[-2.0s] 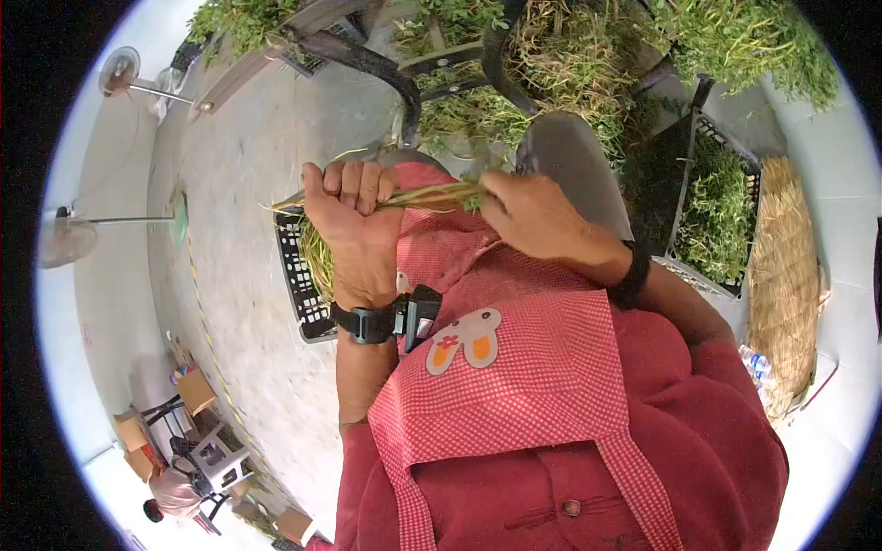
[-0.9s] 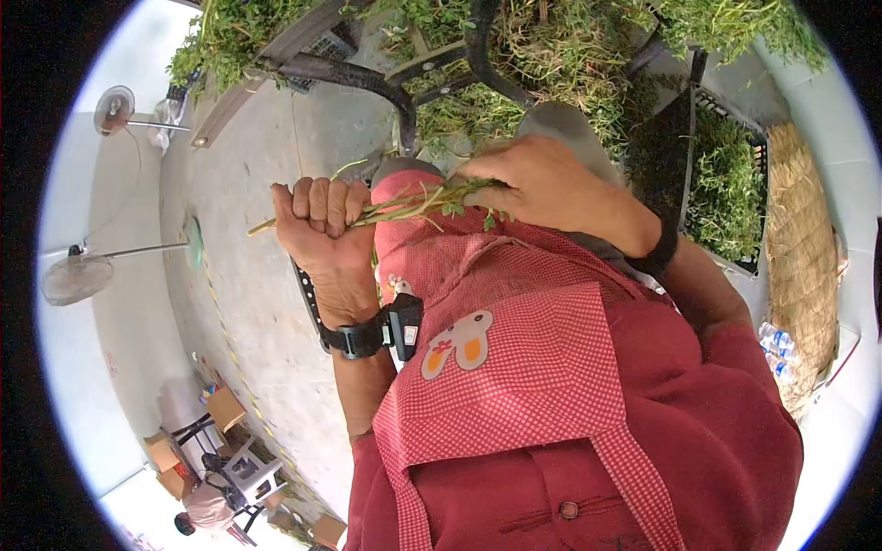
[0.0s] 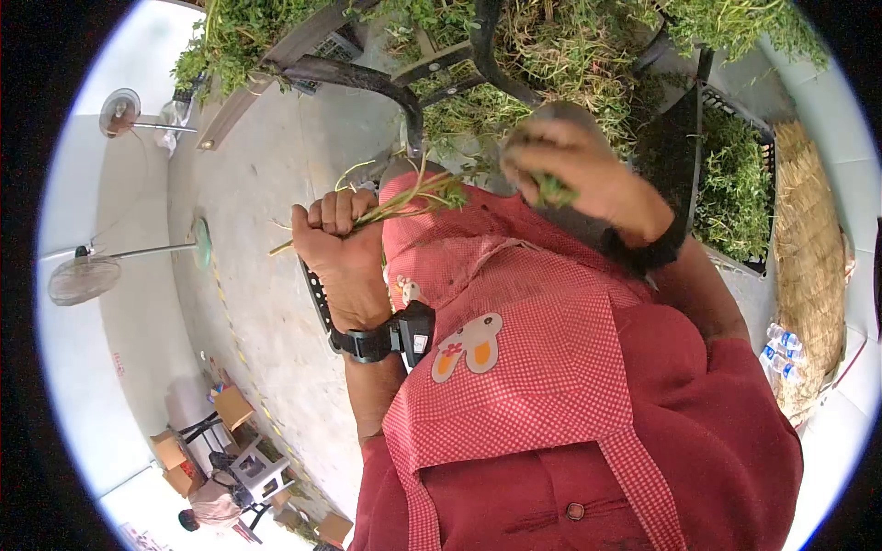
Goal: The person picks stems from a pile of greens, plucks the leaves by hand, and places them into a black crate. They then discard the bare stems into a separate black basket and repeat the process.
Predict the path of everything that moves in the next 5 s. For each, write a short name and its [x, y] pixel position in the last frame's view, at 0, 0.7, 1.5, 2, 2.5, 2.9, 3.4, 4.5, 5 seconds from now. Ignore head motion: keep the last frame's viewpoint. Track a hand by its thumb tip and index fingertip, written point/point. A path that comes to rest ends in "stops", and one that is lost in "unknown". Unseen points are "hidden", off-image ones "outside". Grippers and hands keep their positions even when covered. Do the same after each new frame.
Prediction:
bunch of yellow-green stems: [389, 208] [385, 212] [395, 223] [375, 283] [373, 280] [405, 239] [391, 260] [390, 257] [410, 253]
handful of plucked leaves: [553, 190] hidden hidden [580, 158] [536, 178] [504, 194] hidden hidden hidden
left hand: [296, 201]/[315, 230] [307, 197]/[318, 232] [291, 195]/[309, 236] [227, 238]/[275, 287] [221, 241]/[274, 287] [260, 191]/[313, 255] [228, 228]/[286, 280] [219, 232]/[282, 280] [254, 209]/[311, 266]
right hand: [517, 164]/[500, 154] [445, 231]/[451, 211] [488, 167]/[489, 171] [519, 116]/[506, 111] [470, 253]/[461, 238] [457, 154]/[468, 147] [717, 127]/[721, 119] [485, 217]/[474, 209] [500, 199]/[482, 192]

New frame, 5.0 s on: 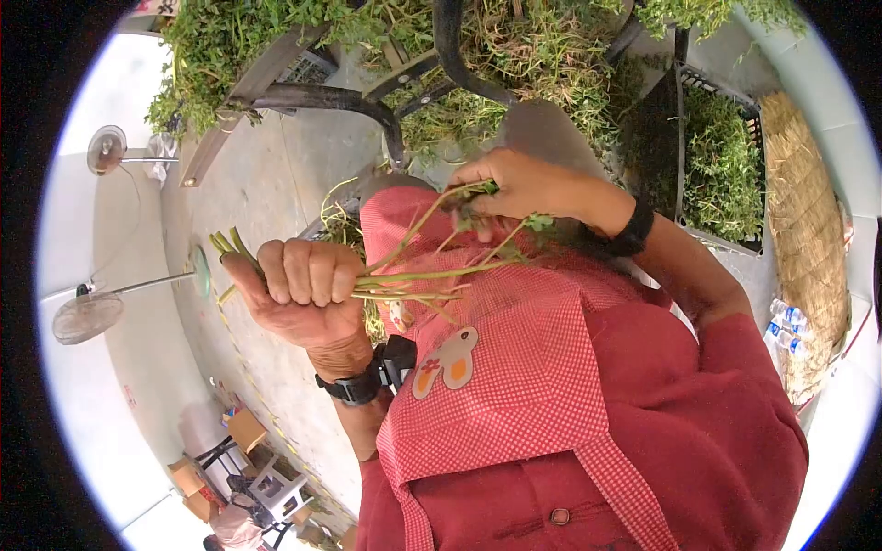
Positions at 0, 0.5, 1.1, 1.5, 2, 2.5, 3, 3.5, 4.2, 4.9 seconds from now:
bunch of yellow-green stems: [378, 280] [385, 274] [401, 271] [382, 272] [378, 264] [366, 256] [381, 256] [358, 260] [346, 259] [357, 252]
left hand: [226, 256]/[284, 304] [237, 249]/[293, 295] [244, 239]/[296, 285] [228, 250]/[282, 291] [235, 237]/[284, 283] [238, 238]/[280, 277] [250, 232]/[296, 277] [228, 252]/[271, 291] [236, 250]/[275, 283] [245, 243]/[284, 275]
right hand: [466, 213]/[449, 207] [471, 204]/[481, 202] [689, 101]/[700, 84] [508, 229]/[491, 215] [511, 177]/[505, 186] [501, 260]/[498, 260] [492, 220]/[498, 212] [520, 150]/[508, 165] [504, 254]/[501, 244] [505, 208]/[488, 199]

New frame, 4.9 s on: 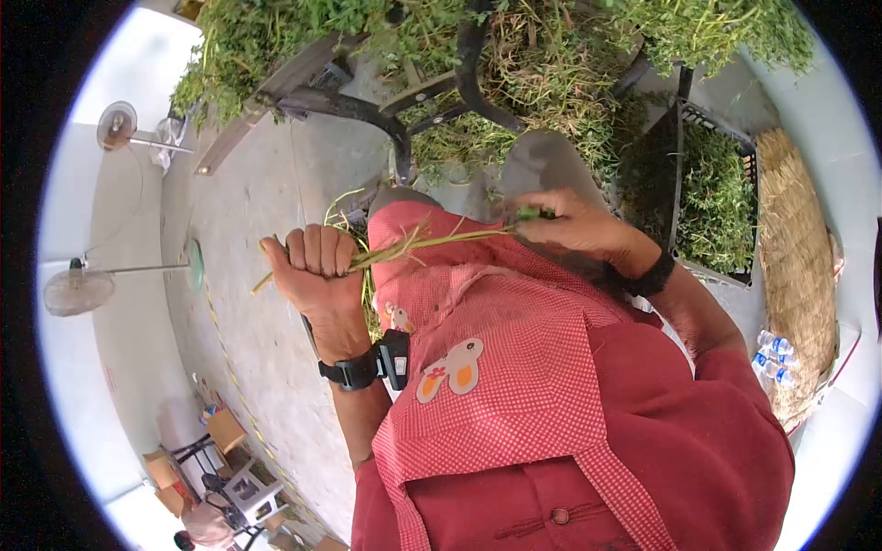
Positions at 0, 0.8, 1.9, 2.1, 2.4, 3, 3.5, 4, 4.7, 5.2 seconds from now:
bunch of yellow-green stems: [375, 256] [402, 255] [327, 258] [329, 254] [309, 282] [339, 268] [309, 287] [271, 311] [276, 339] hidden
left hand: [263, 235]/[299, 271] [302, 209]/[333, 258] [323, 224]/[317, 201] [324, 214]/[318, 190] [252, 225]/[260, 201] [308, 210]/[323, 239] [270, 246]/[281, 262] [221, 302]/[237, 304] [233, 320]/[250, 319] [389, 245]/[381, 252]
right hand: [516, 228]/[500, 218] [650, 143]/[649, 138] [689, 205]/[691, 189] [685, 194]/[688, 177] [678, 178]/[677, 163] [683, 178]/[684, 164] [715, 160]/[717, 151] [693, 184]/[698, 189] [654, 222]/[662, 226] [632, 140]/[647, 156]

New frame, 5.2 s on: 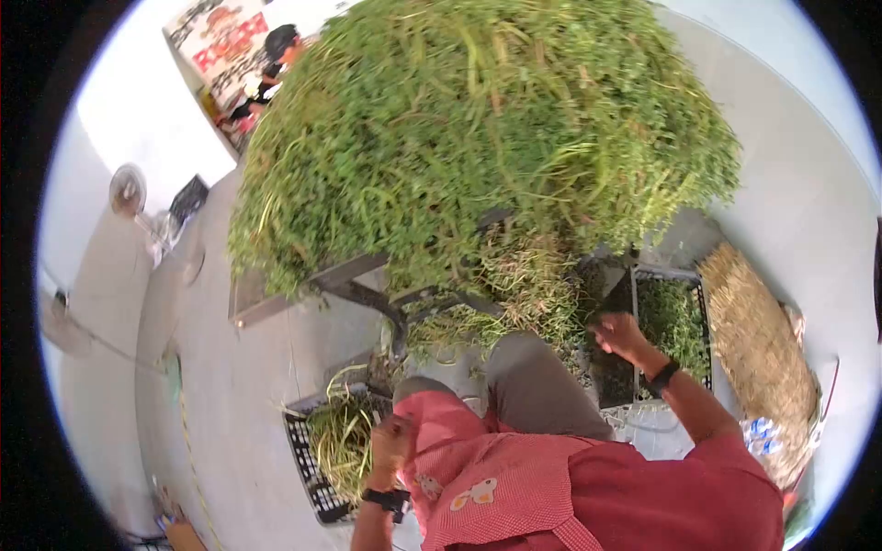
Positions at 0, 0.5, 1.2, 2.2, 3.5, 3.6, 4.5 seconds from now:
bunch of leafy green stems: hidden hidden hidden [562, 188] [483, 390] [477, 396] [483, 420]
left hand: [408, 422]/[399, 427] [429, 415]/[412, 425] [453, 374]/[446, 376] [549, 218]/[539, 186] [453, 413]/[457, 416] [450, 424]/[454, 425] [466, 446]/[466, 429]
right hand: [596, 328]/[608, 337] [605, 237]/[606, 230] [561, 255]/[558, 255] [585, 254]/[592, 231] [593, 88]/[599, 113] [606, 23]/[601, 33] [495, 300]/[464, 280]

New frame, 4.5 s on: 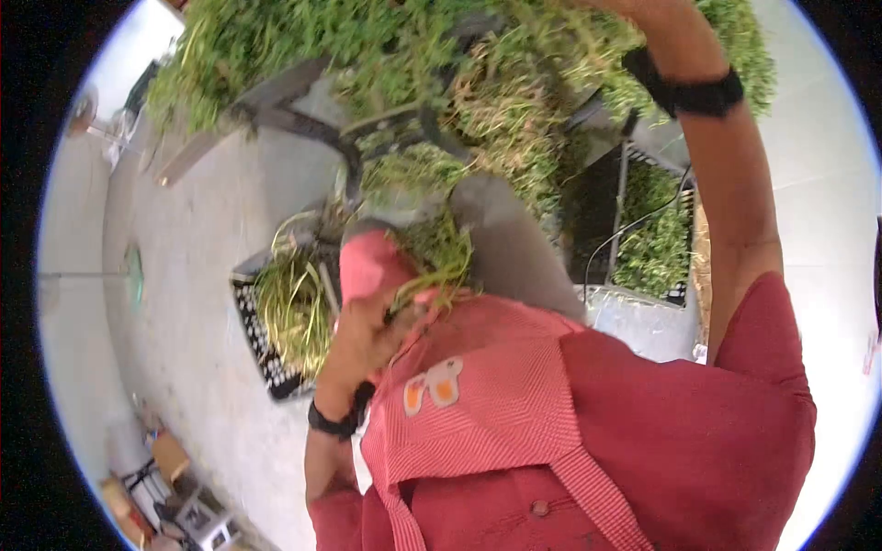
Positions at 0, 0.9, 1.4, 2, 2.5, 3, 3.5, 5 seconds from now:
bunch of leafy green stems: [434, 275] [392, 248] [394, 275] [382, 240] [394, 254] [402, 253] [391, 257] [389, 251]
left hand: [411, 311]/[412, 287] [407, 262]/[407, 236] [301, 254]/[329, 235] [287, 245]/[300, 222] [303, 249]/[319, 241] [310, 246]/[329, 245] [292, 256]/[308, 267] [299, 247]/[306, 263]
right hand: [466, 98]/[421, 63] [420, 272]/[403, 251] [428, 292]/[415, 268] [451, 260]/[448, 246] [396, 304]/[395, 308] [403, 295]/[392, 288] [467, 240]/[457, 242] [413, 295]/[400, 276]

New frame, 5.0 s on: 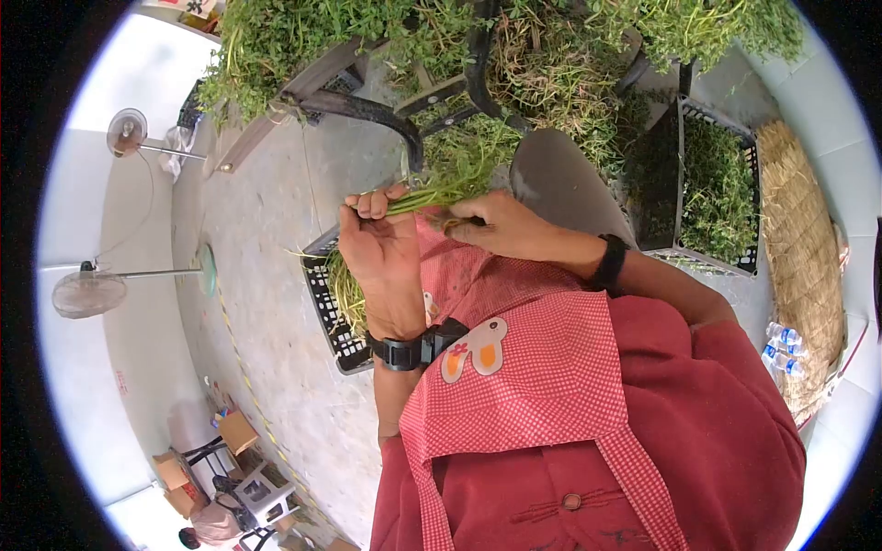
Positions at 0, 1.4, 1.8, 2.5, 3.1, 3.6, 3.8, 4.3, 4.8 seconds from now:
bunch of leafy green stems: [430, 196] [461, 238] [471, 240] [449, 234] [495, 238] [496, 235] [499, 234] [520, 225] [472, 232]
handful of plucked leaves: hidden hidden [602, 171] [620, 184] [619, 174] [587, 206] [594, 208] hidden hidden
left hand: [345, 197]/[351, 209] [361, 185]/[376, 221] [352, 192]/[364, 227] [327, 207]/[339, 241] [426, 179]/[451, 183] [443, 179]/[460, 180] [437, 180]/[455, 182] [482, 200]/[478, 196] [351, 199]/[374, 203]
right hand: [455, 237]/[445, 222] [487, 181]/[481, 183] [578, 129]/[564, 142] [583, 129]/[578, 132] [583, 100]/[569, 115] [545, 136]/[544, 161] [554, 132]/[547, 153] [539, 134]/[549, 146] [731, 155]/[735, 143]

